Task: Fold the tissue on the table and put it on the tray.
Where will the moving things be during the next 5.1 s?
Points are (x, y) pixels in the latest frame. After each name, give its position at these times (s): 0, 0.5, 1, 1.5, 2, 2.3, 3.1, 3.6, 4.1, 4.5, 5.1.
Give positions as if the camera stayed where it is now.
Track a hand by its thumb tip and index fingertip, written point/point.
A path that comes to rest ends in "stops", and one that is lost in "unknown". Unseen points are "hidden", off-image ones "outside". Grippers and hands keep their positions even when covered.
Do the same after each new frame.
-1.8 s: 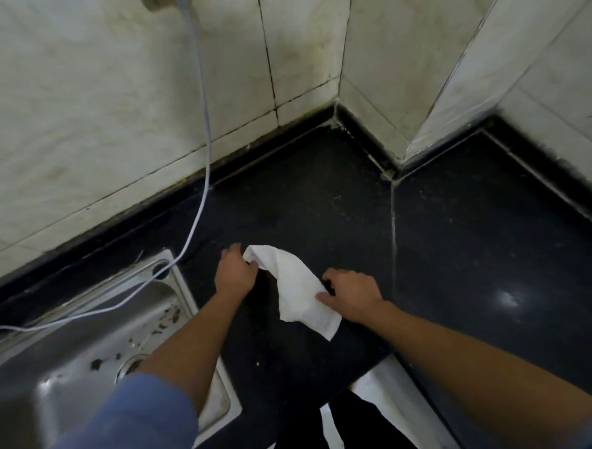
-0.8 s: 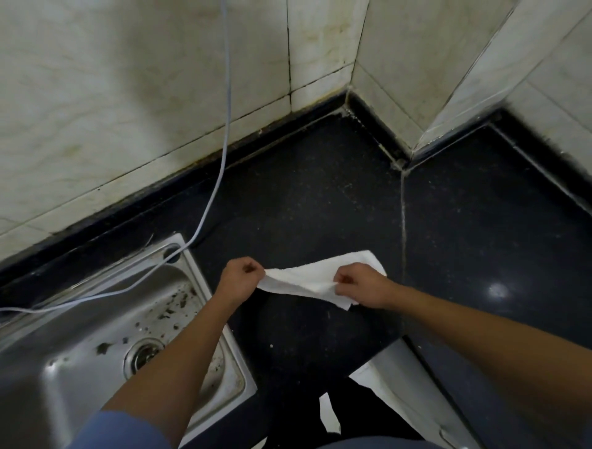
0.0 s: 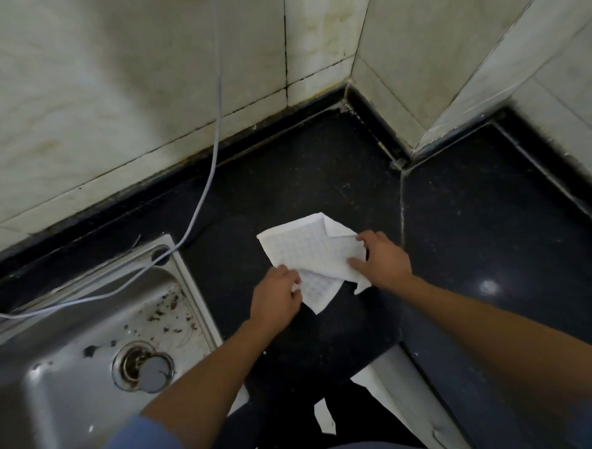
white tissue: (313, 257) (317, 259) (323, 259) (328, 270) (327, 279) (322, 265) (327, 261) (325, 263) (331, 264) (326, 266) (305, 268)
left hand: (298, 287)/(298, 281) (270, 322)/(276, 312) (298, 308)/(298, 304) (287, 321)/(288, 320) (280, 307)/(282, 309) (267, 250)/(271, 247) (296, 247)/(296, 244) (279, 289)/(275, 283) (295, 284)/(296, 258) (289, 281)/(287, 260) (248, 290)/(242, 275)
right hand: (353, 258)/(359, 240) (358, 249)/(355, 239) (366, 232)/(363, 223) (382, 315)/(382, 314) (383, 304)/(383, 301) (367, 243)/(368, 243) (360, 243)/(358, 236) (389, 271)/(385, 272) (369, 257)/(378, 256) (357, 250)/(362, 251) (278, 268)/(288, 264)

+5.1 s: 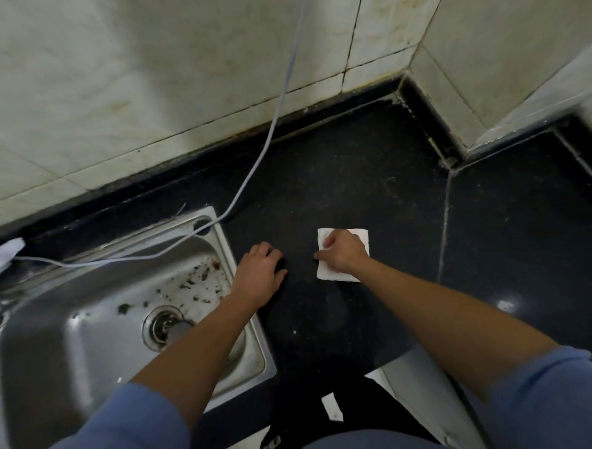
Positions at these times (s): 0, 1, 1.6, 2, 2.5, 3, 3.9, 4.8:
white tissue: (342, 255) (347, 255) (343, 259) (387, 255) (571, 435) outside hidden hidden
left hand: (285, 268)/(280, 254) (325, 267)/(325, 232) (283, 290)/(277, 268) (297, 275)/(297, 249) (465, 356)/(476, 335) outside unknown
right hand: (315, 252)/(325, 249) (369, 266)/(379, 236) (346, 254)/(348, 242) (386, 254)/(390, 247) outside outside unknown

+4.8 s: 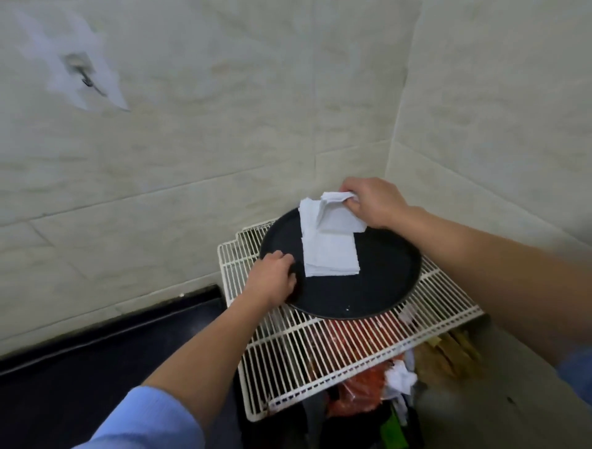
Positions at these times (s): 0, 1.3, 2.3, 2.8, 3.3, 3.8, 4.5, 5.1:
white tissue: (339, 213) (319, 218) hidden hidden hidden hidden hidden hidden
left hand: (294, 271)/(292, 262) (289, 257)/(286, 250) outside unknown
right hand: (347, 195)/(343, 194) (305, 222)/(304, 204) outside unknown

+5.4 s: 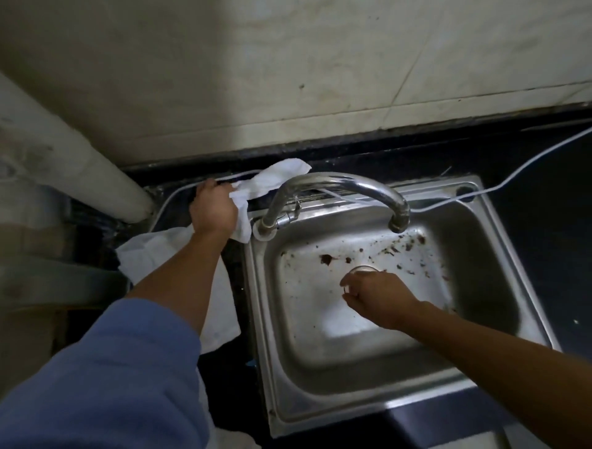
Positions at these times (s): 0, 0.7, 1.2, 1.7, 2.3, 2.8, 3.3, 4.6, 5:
white tissue: (256, 189) (287, 281) outside outside outside outside outside outside outside
left hand: (224, 197)/(225, 190) (265, 289)/(271, 286) outside outside outside outside outside outside outside
right hand: (341, 290)/(337, 278) (447, 331)/(438, 310) outside outside outside outside outside outside outside

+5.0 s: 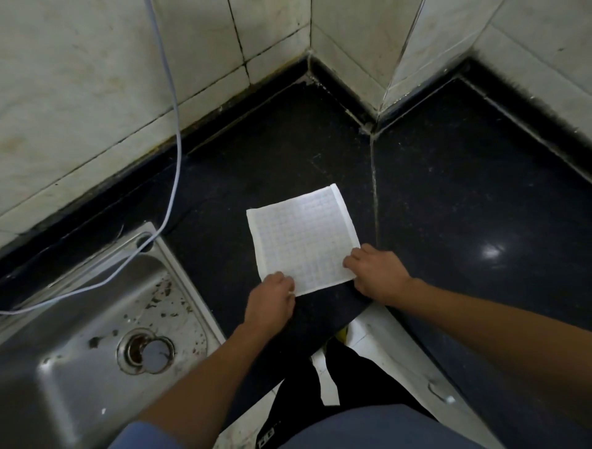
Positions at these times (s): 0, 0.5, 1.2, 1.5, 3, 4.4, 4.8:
white tissue: (304, 241) (315, 254) (319, 242) (319, 241) (285, 243) (294, 240) (293, 242)
left hand: (293, 291)/(290, 289) (293, 302)/(294, 294) (265, 227)/(267, 224) (266, 226)/(264, 223) (238, 259)/(234, 247) (277, 256)/(278, 229) (257, 261)/(254, 242)
right hand: (364, 285)/(357, 272) (379, 301)/(373, 294) (367, 223)/(362, 215) (365, 218)/(369, 211) (284, 238)/(287, 237) (323, 239)/(313, 214) (288, 236)/(291, 209)

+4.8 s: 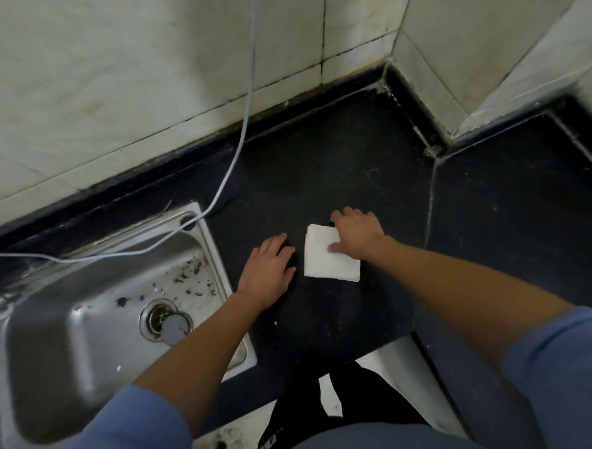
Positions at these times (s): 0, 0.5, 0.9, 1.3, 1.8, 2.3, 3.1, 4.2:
white tissue: (331, 254) (322, 255) (372, 332) outside hidden hidden hidden hidden
left hand: (294, 266)/(293, 245) (258, 284)/(257, 266) (291, 276)/(295, 260) outside/(514, 431) outside unknown
right hand: (328, 246)/(336, 219) (324, 241)/(327, 232) (391, 296)/(397, 287) outside unknown

